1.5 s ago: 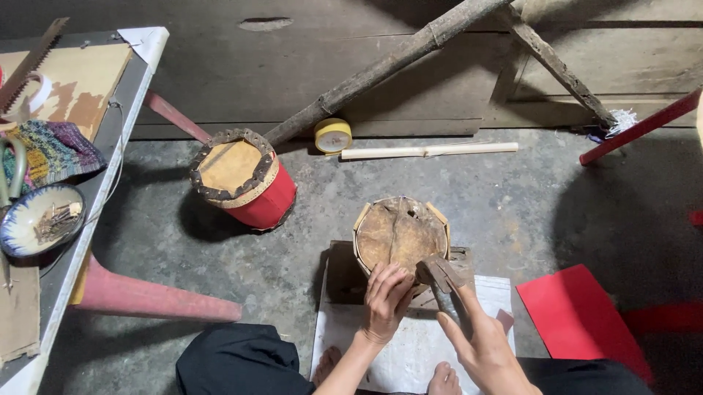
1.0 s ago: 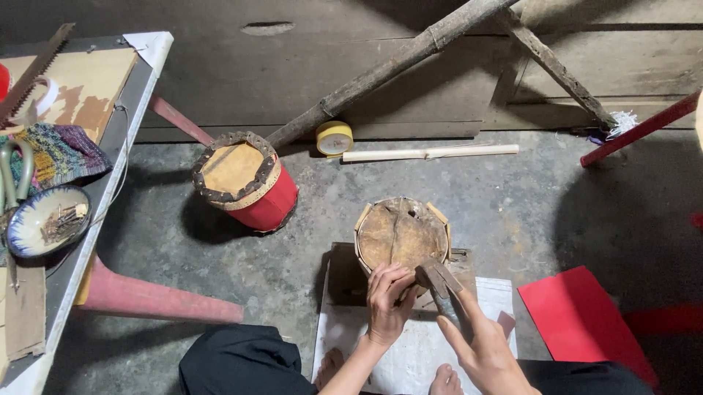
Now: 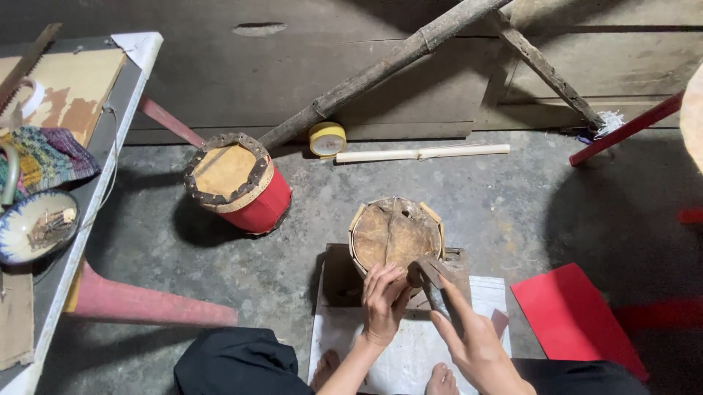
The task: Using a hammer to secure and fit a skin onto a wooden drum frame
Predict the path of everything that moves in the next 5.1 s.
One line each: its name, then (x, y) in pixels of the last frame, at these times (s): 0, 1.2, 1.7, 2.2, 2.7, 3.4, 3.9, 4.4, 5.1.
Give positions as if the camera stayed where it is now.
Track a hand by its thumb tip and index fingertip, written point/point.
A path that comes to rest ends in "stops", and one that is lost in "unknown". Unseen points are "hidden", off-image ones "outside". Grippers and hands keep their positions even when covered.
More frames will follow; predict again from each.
claw hammer: (438, 302) (441, 300) (439, 297) (447, 298) (443, 300) (450, 296) (442, 296) (452, 300) (453, 291)
right hand: (432, 318)/(432, 274) (439, 321)/(444, 279) (434, 312)/(437, 269) (442, 317)/(444, 271) (439, 320)/(446, 278) (447, 314)/(449, 268) (440, 318)/(447, 282) (451, 320)/(454, 276) (446, 298)/(446, 260)

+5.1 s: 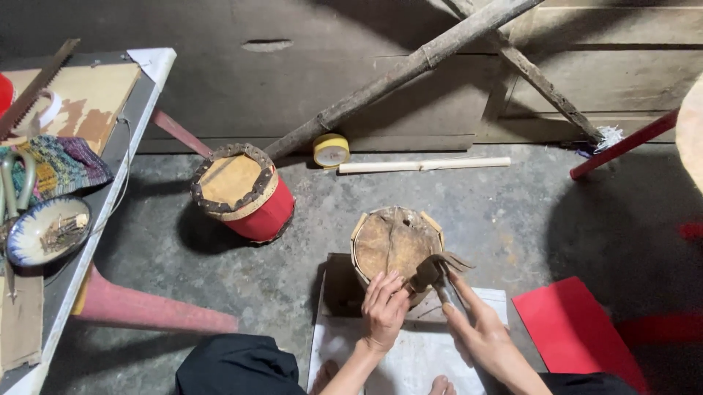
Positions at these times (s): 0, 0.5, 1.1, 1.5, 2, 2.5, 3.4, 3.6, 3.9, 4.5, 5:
claw hammer: (451, 302) (453, 305) (439, 316) (441, 313) (440, 314) (436, 314) (443, 315) (439, 314) (446, 314) (446, 318) (437, 315)
right hand: (444, 308)/(444, 270) (447, 313)/(454, 279) (434, 333)/(438, 306) (437, 331)/(443, 293) (438, 330)/(440, 300) (430, 331)/(435, 290) (436, 332)/(441, 294) (432, 331)/(437, 288) (438, 330)/(442, 289) (437, 334)/(444, 285) (432, 331)/(437, 284)

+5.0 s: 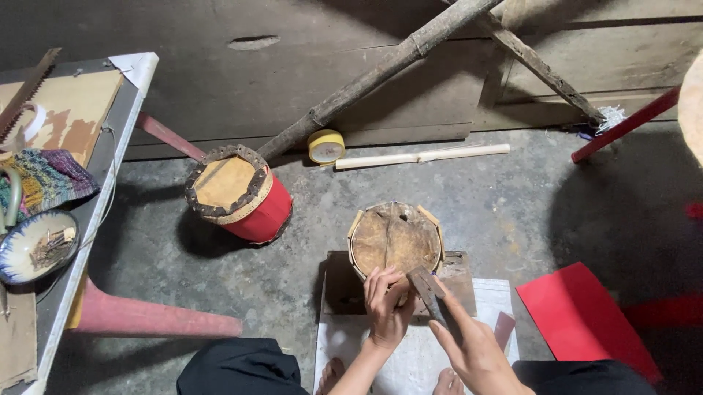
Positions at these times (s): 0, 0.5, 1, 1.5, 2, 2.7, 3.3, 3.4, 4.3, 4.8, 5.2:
claw hammer: (436, 311) (436, 313) (447, 313) (444, 310) (434, 306) (434, 311) (460, 318) (468, 320) (470, 333) (436, 339) (428, 336)
right hand: (432, 327)/(435, 279) (432, 331)/(433, 286) (446, 334)/(449, 291) (441, 345)/(449, 299) (431, 322)/(435, 279) (431, 327)/(434, 282) (460, 337)/(461, 290) (466, 336)/(470, 295) (464, 346)/(466, 305) (427, 326)/(440, 311) (422, 320)/(435, 311)

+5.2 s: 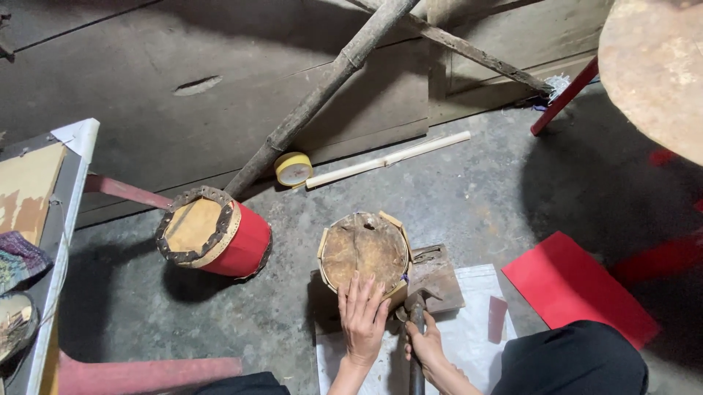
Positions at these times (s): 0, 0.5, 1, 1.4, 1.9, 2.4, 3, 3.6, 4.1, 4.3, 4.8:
claw hammer: (417, 338) (435, 332) (409, 316) (402, 314) (402, 316) (408, 309) (405, 308) (409, 309) (405, 309) (410, 310) (404, 309)
right hand: (408, 323)/(421, 311) (427, 325)/(440, 308) (406, 332)/(406, 294) (399, 332)/(394, 284) (404, 335)/(396, 285) (410, 331)/(410, 290) (406, 329)/(401, 280) (409, 331)/(407, 284) (405, 329)/(402, 291) (412, 333)/(409, 283) (404, 329)/(402, 291)

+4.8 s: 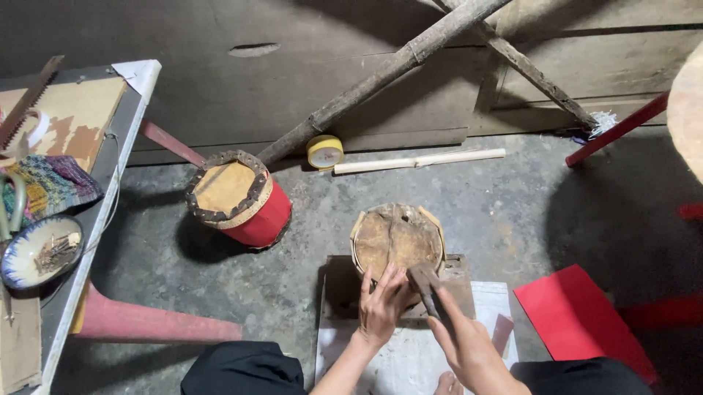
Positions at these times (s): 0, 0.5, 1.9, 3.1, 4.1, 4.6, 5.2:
claw hammer: (433, 307) (438, 309) (464, 320) (445, 323) (443, 315) (441, 317) (435, 313)
left hand: (406, 288)/(412, 279) (413, 288)/(409, 284) (418, 289)/(416, 281) (424, 290)/(416, 290) (412, 287)/(412, 293) (421, 286)/(413, 283) (421, 289)/(413, 283)
right hand: (430, 326)/(434, 290) (434, 328)/(437, 281) (461, 337)/(465, 299) (438, 334)/(443, 284) (442, 333)/(448, 292) (437, 329)/(443, 295) (430, 327)/(434, 296)

